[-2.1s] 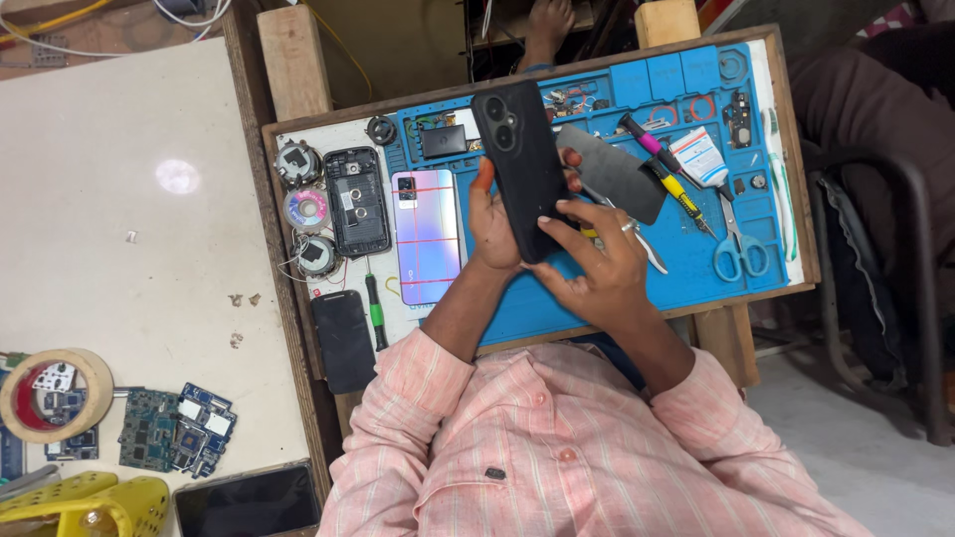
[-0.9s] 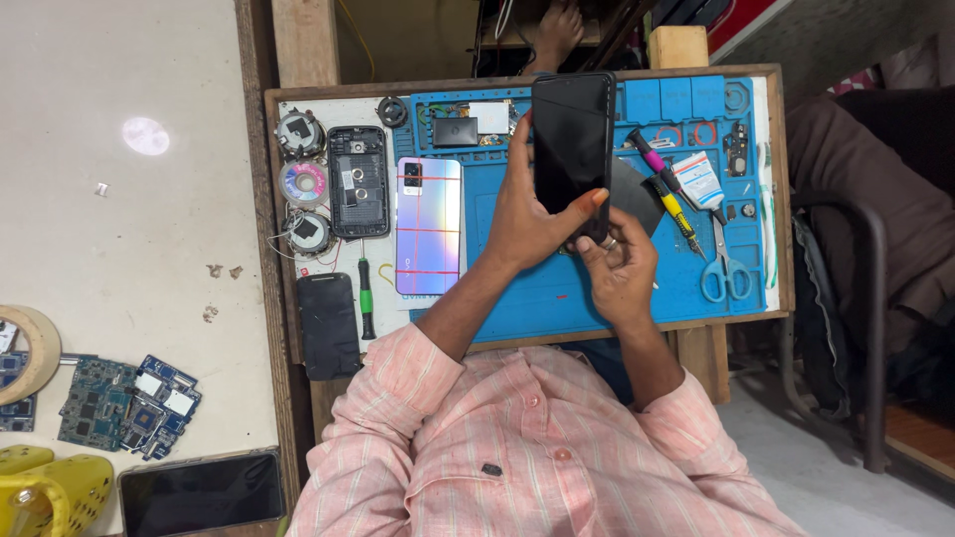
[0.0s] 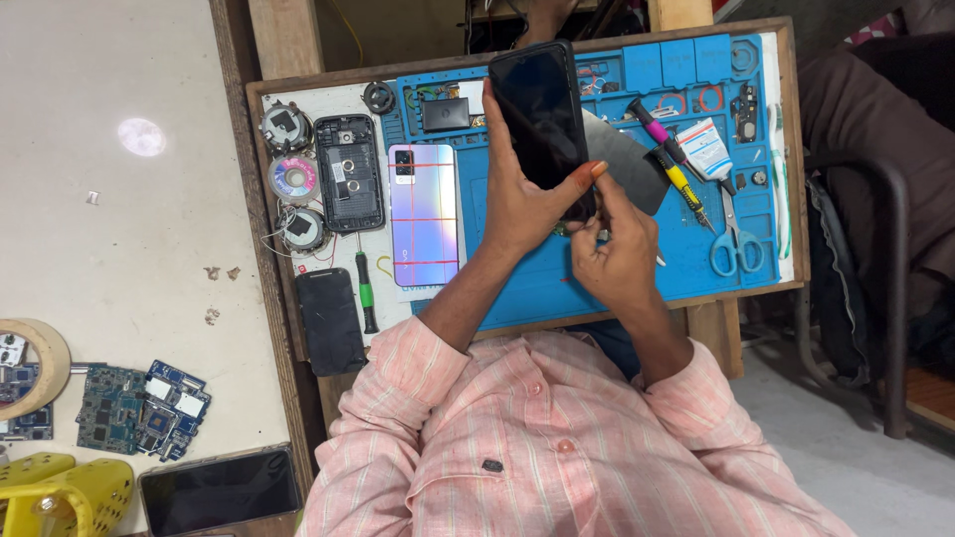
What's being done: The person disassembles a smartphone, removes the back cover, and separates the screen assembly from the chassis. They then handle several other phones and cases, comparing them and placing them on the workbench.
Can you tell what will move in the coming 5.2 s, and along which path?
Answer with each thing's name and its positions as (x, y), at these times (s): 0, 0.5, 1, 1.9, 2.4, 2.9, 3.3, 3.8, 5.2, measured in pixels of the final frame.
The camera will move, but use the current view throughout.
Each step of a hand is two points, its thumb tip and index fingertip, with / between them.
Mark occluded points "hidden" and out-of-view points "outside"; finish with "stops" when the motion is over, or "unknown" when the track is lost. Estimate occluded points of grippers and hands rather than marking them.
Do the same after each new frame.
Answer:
black phone case: (545, 131) (549, 135) (559, 138) (529, 147) (535, 153) (539, 153) (551, 158) (592, 146) (761, 156)
dark purple smartphone: (542, 130) (545, 135) (551, 138) (511, 150) (513, 158) (514, 165) (525, 173) (540, 186) (569, 195)
left hand: (601, 173)/(483, 86) (604, 185)/(488, 81) (594, 196)/(492, 89) (527, 192)/(534, 146) (528, 197)/(538, 158) (534, 206)/(561, 162) (541, 228)/(583, 172) (540, 236)/(592, 186) (524, 164)/(620, 165)
right hand: (592, 217)/(593, 163) (597, 223)/(597, 175) (601, 221)/(602, 171) (564, 227)/(567, 180) (572, 222)/(572, 186) (582, 225)/(579, 193) (570, 226)/(585, 200) (603, 236)/(611, 197) (759, 198)/(803, 181)

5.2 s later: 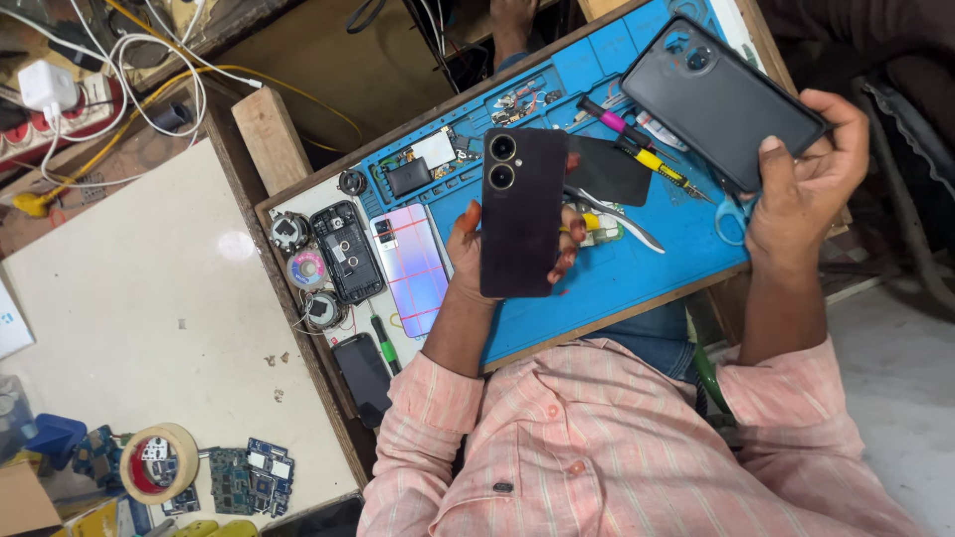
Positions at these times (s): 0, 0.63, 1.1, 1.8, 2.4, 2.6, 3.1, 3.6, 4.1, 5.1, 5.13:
black phone case: (722, 104) (641, 105) (607, 158) (651, 100) (641, 99) stops
dark purple smartphone: (522, 212) (543, 190) (511, 184) (514, 152) (509, 176) (502, 183) (529, 192) (525, 201) (487, 187) (461, 189) (465, 190)
white and grey toothbrush: (615, 218) (615, 218) (615, 218) (615, 218) (604, 198) (617, 196) (569, 180) (591, 130) (591, 277) (614, 198) (612, 202)
left hand: (464, 201)/(570, 164) (495, 177)/(568, 147) (445, 169)/(536, 129) (463, 131)/(530, 88) (460, 162)/(533, 124) (452, 167)/(524, 127) (485, 166)/(552, 139) (462, 173)/(546, 155) (433, 170)/(491, 119) (398, 189)/(448, 140) (403, 190)/(453, 141)
right hand: (748, 143)/(794, 109) (691, 143)/(725, 98) (644, 217)/(652, 191) (695, 172)/(712, 172) (638, 207)/(654, 188) (651, 199)/(656, 188) (633, 178)/(593, 164) (653, 144)/(628, 122) (634, 264)/(602, 262) (634, 211)/(646, 195) (625, 219)/(638, 197)

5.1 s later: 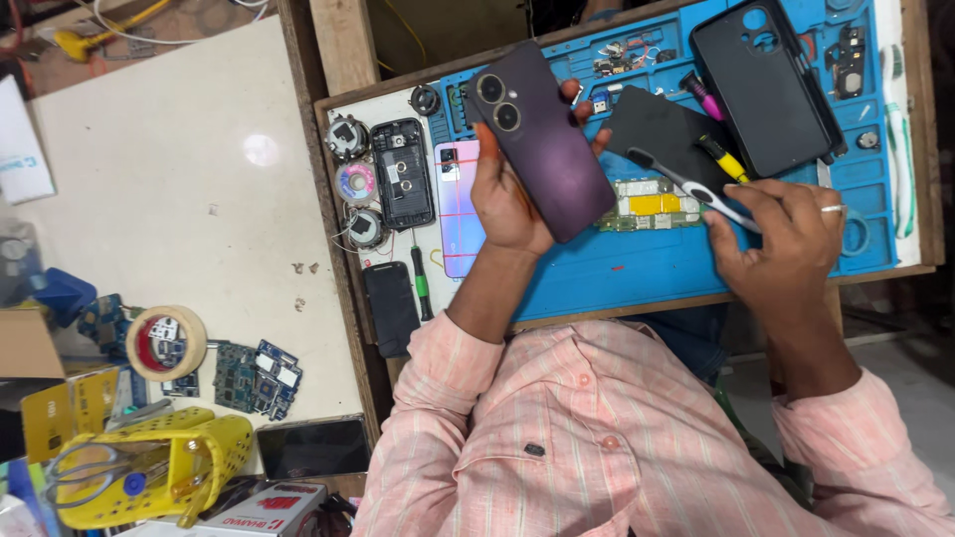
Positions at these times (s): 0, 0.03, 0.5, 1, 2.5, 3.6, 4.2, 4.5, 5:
dark purple smartphone: (542, 142) (546, 144) (598, 173) (605, 180) (628, 191) (602, 204) stops
left hand: (475, 127)/(544, 85) (481, 128)/(549, 88) (576, 184)/(592, 117) (591, 196)/(587, 107) (636, 244)/(585, 133) (609, 239)/(549, 138) (609, 238)/(551, 136) (600, 236)/(550, 137) (594, 232)/(543, 135)
right hand: (709, 210)/(729, 196) (698, 215)/(722, 196) (607, 272)/(624, 184) (618, 271)/(629, 194) (655, 296)/(637, 206) (646, 289)/(614, 209) stops

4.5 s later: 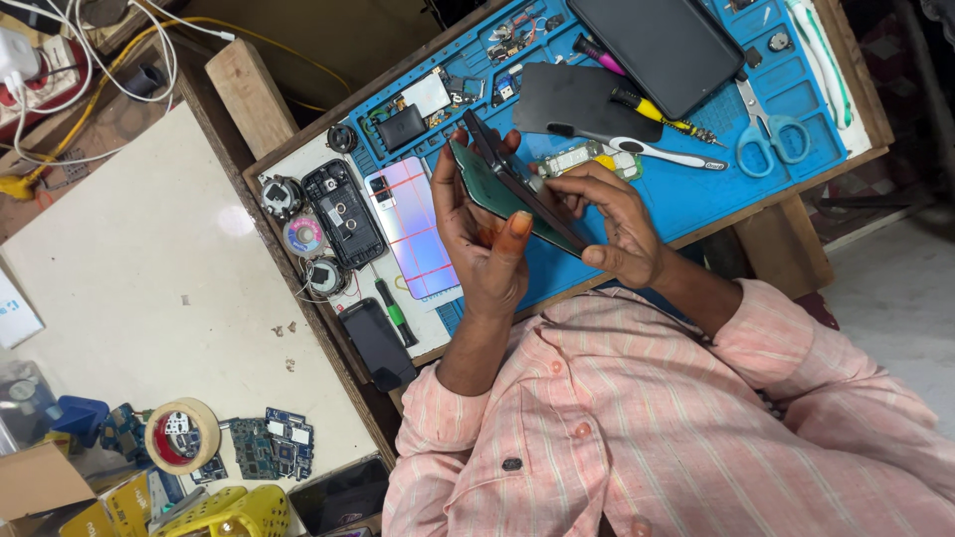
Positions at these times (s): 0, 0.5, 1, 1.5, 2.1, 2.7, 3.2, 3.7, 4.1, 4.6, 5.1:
dark purple smartphone: (524, 186) (524, 181) (529, 176) (546, 159) (560, 152) (556, 149) (541, 155) (529, 164) (525, 174) (512, 187) (512, 185)
left hand: (527, 220)/(458, 136) (521, 217)/(452, 136) (519, 207)/(452, 133) (525, 188)/(463, 121) (532, 162)/(472, 103) (523, 159)/(465, 99) (514, 176)/(457, 105) (488, 184)/(440, 114) (480, 195)/(436, 117) (454, 209)/(427, 125) (460, 196)/(430, 118)
right hand: (593, 255)/(551, 182) (592, 253)/(553, 183) (594, 250)/(555, 180) (608, 239)/(559, 179) (618, 230)/(574, 167) (617, 227)/(570, 173) (600, 245)/(562, 185) (586, 245)/(556, 176) (579, 254)/(552, 182) (572, 268)/(553, 188) (573, 266)/(554, 186)

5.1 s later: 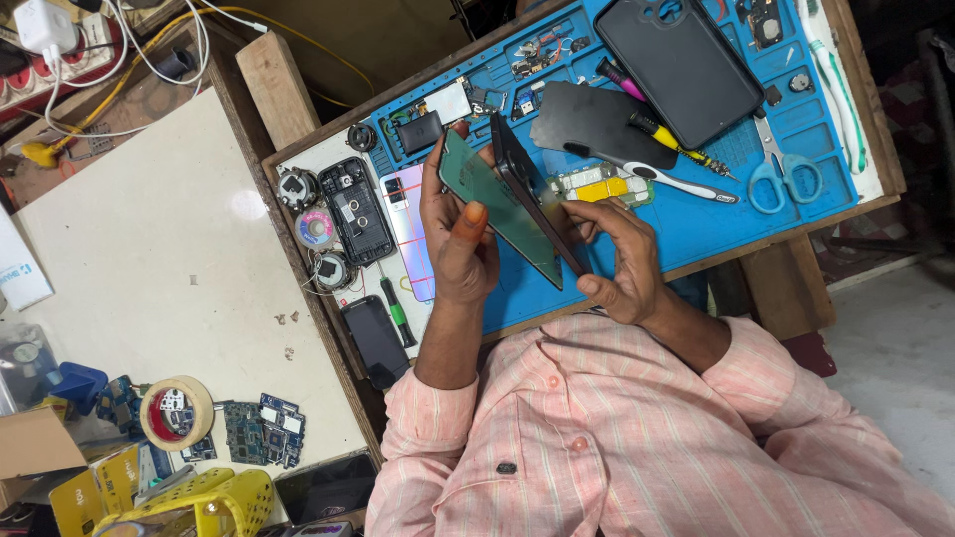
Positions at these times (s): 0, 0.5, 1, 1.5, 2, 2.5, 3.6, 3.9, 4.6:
dark purple smartphone: (528, 198) (561, 176) (591, 168) (608, 168) (612, 166) (619, 185) (602, 191) (579, 188) (562, 174)
left hand: (478, 205)/(454, 125) (538, 169)/(499, 106) (577, 155)/(529, 92) (602, 161)/(550, 93) (609, 155)/(551, 89) (526, 130)/(585, 89) (551, 206)/(619, 108) (531, 207)/(596, 111) (566, 214)/(559, 115)
right hand: (581, 283)/(569, 202) (609, 254)/(567, 194) (621, 244)/(597, 168) (618, 244)/(626, 146) (616, 245)/(623, 143) (693, 234)/(597, 195) (695, 191)/(576, 213) (688, 194)/(576, 201) (573, 257)/(605, 152)

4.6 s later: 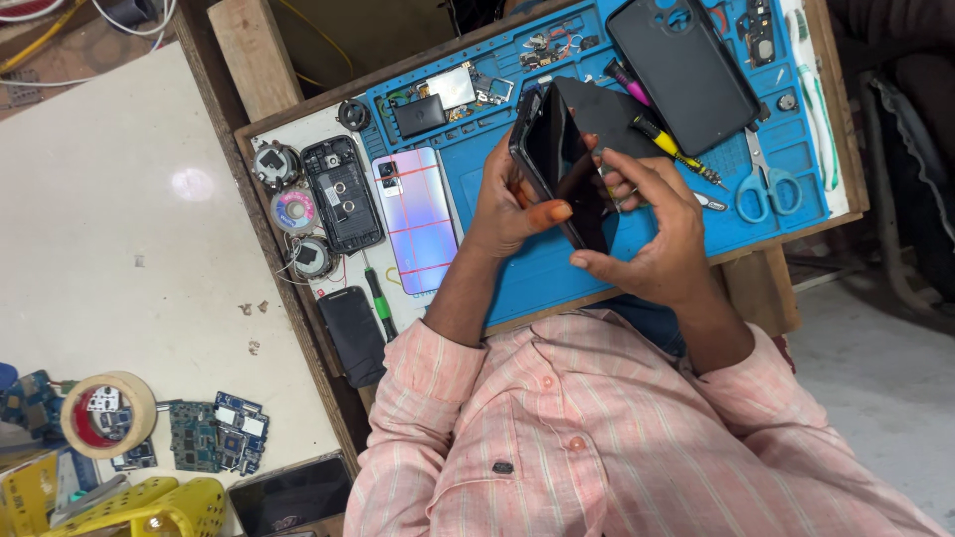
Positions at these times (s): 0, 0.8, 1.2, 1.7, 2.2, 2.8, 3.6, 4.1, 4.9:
dark purple smartphone: (564, 172) (554, 181) (545, 188) (561, 192) (575, 192) (580, 171) stops
left hand: (569, 211)/(562, 112) (534, 222)/(543, 132) (526, 220)/(548, 123) (547, 229)/(576, 112) (559, 241)/(582, 117) (581, 199)/(571, 100) (588, 197)/(577, 98) (592, 199)/(583, 100) (591, 197)/(585, 104)
right hand: (571, 255)/(609, 152) (585, 250)/(615, 156) (604, 254)/(617, 149) (641, 263)/(619, 158) (655, 268)/(641, 147) (637, 228)/(629, 128) (637, 226)/(627, 128) (639, 230)/(628, 135) (642, 229)/(631, 135)

